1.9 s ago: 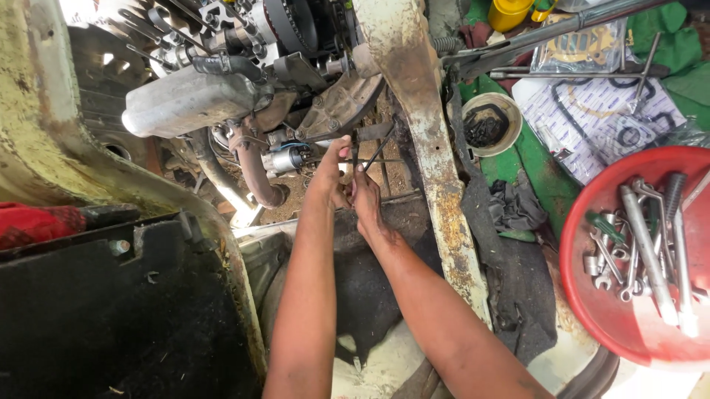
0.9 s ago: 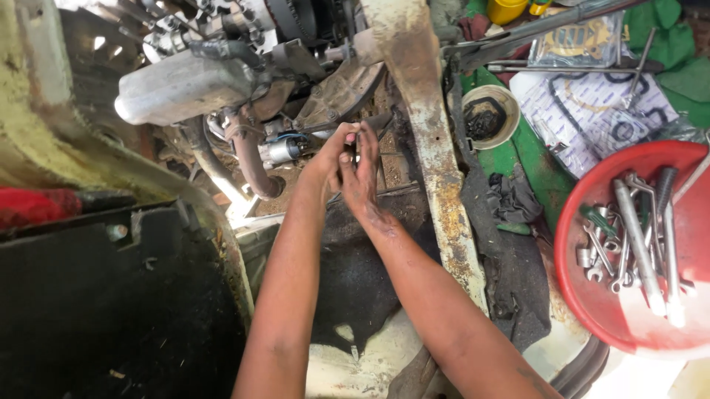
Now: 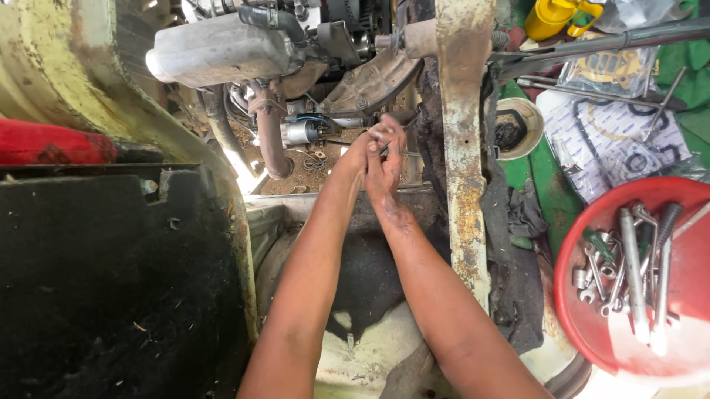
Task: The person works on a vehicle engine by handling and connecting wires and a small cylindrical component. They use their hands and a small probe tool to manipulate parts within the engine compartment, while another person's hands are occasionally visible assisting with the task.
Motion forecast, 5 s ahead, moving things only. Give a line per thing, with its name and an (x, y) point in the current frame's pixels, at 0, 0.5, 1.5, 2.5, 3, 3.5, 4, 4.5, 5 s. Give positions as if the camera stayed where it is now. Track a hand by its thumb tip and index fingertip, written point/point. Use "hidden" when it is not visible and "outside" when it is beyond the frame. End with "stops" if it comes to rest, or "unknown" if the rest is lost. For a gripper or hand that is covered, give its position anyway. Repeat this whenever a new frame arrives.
pliers with pink handles: (383, 144) (381, 154) (383, 160) stops
left hand: (384, 131)/(390, 137) (393, 165)/(368, 154) (390, 166)/(394, 178) (392, 177)/(388, 190) (393, 176)/(398, 181) (388, 174)/(385, 170) (389, 175)/(390, 173) (397, 174)/(392, 174) (399, 174)/(392, 170)
right hand: (377, 139)/(376, 130) (393, 166)/(386, 157) (395, 163)/(395, 156) (384, 178)/(377, 178) (391, 165)/(383, 173) (388, 163)/(382, 179) (389, 164)/(382, 178) (389, 126)/(387, 121) (379, 118)/(386, 101)

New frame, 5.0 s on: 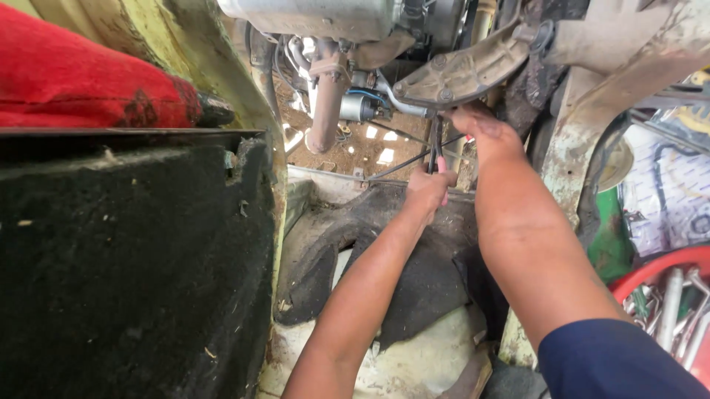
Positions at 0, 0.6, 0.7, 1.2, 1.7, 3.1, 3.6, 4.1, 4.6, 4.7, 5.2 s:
pliers with pink handles: (436, 155) (426, 145) (428, 145) (424, 146) (423, 145) (411, 166) (438, 181) (434, 157) (457, 154) (452, 153) (456, 145)
left hand: (453, 172)/(441, 164) (444, 165)/(436, 160) (442, 166)/(436, 158) (436, 163)/(431, 162) (437, 166)/(430, 159) (428, 191)/(427, 196) (433, 186)/(430, 200) (438, 178)/(432, 172) (451, 145)/(459, 149) (449, 141)/(459, 145) (445, 140)/(449, 149)
right hand: (440, 101)/(449, 81) (438, 76)/(439, 67) (432, 84)/(438, 68) (445, 94)/(445, 78) (444, 82)/(446, 63) (443, 95)/(446, 81) (455, 118)/(465, 105) (437, 170)/(421, 171) (450, 168)/(455, 156) (450, 167)/(458, 159) (476, 141)/(469, 132)

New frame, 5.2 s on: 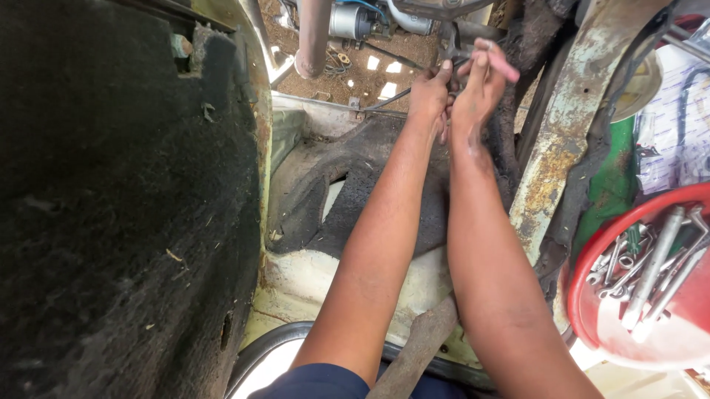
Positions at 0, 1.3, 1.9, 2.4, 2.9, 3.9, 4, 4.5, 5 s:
pliers with pink handles: (458, 63) (450, 43) (447, 43) (445, 43) (443, 44) (442, 58) (439, 59) (439, 57) (445, 56)
left hand: (447, 60)/(450, 72) (447, 59)/(442, 49) (448, 58)/(444, 50) (450, 47)/(459, 59) (443, 54)/(459, 57) (451, 54)/(430, 77) (451, 54)/(424, 76) (451, 56)/(431, 77) (452, 50)/(439, 73)
right hand: (480, 54)/(473, 44) (507, 6)/(499, 8) (502, 14)/(501, 12) unknown

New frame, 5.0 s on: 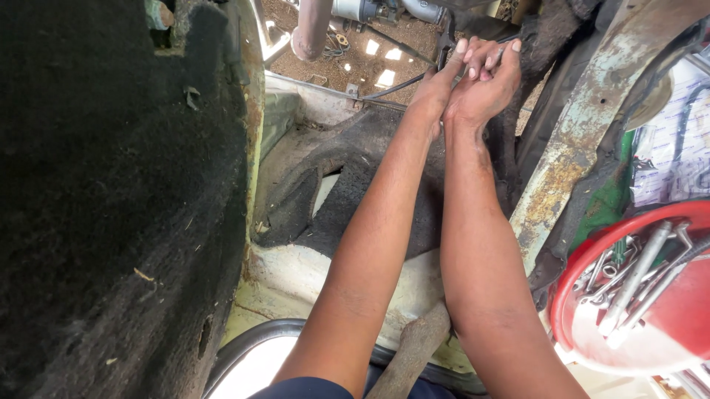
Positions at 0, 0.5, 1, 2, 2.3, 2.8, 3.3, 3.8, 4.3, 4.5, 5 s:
pliers with pink handles: (453, 51) (448, 50) (449, 48) (442, 73) (448, 67) (429, 68) (452, 59) (444, 53) (436, 59) (435, 56) (430, 48)
left hand: (461, 46)/(443, 68) (450, 42)/(455, 64) (460, 48)/(427, 75) (436, 56)/(464, 71) (438, 50)/(471, 74) (447, 48)/(440, 77) (469, 65)/(437, 73) (425, 65)/(427, 74) (419, 73)/(425, 77) (415, 72)/(424, 79) (406, 28)/(425, 55)
right hand: (519, 48)/(492, 69) (466, 71)/(484, 41) (492, 58)/(510, 30) (457, 73)/(469, 65) (463, 68)/(470, 64) (432, 81)/(437, 70) (449, 78)/(435, 68) (472, 81)/(470, 76) (434, 54)/(431, 51) (429, 48)/(428, 44) (411, 55)/(441, 22)

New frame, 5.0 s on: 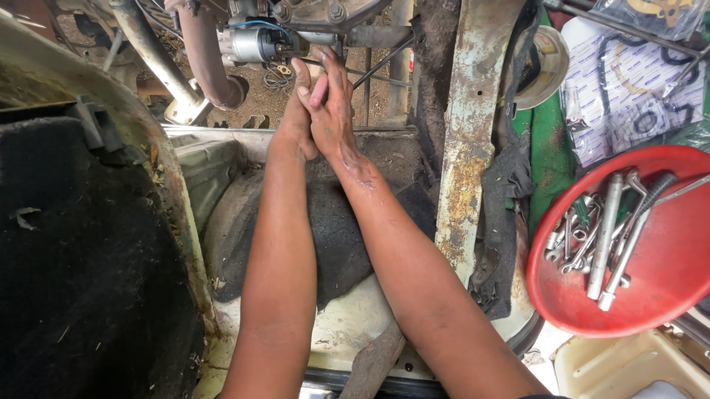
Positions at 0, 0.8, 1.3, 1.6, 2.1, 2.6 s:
pliers with pink handles: (322, 75) (332, 87) (335, 87) (331, 89) (337, 80) (336, 89)
left hand: (290, 65)/(328, 78) (332, 84)/(333, 106) (342, 80)/(345, 92) (333, 82)/(345, 89) (320, 69)/(347, 88) (341, 80)/(342, 96)
right hand: (302, 90)/(319, 52) (342, 90)/(334, 55) (347, 83)/(339, 71) (343, 84)/(335, 74) (355, 83)/(340, 66) (352, 84)/(349, 74)

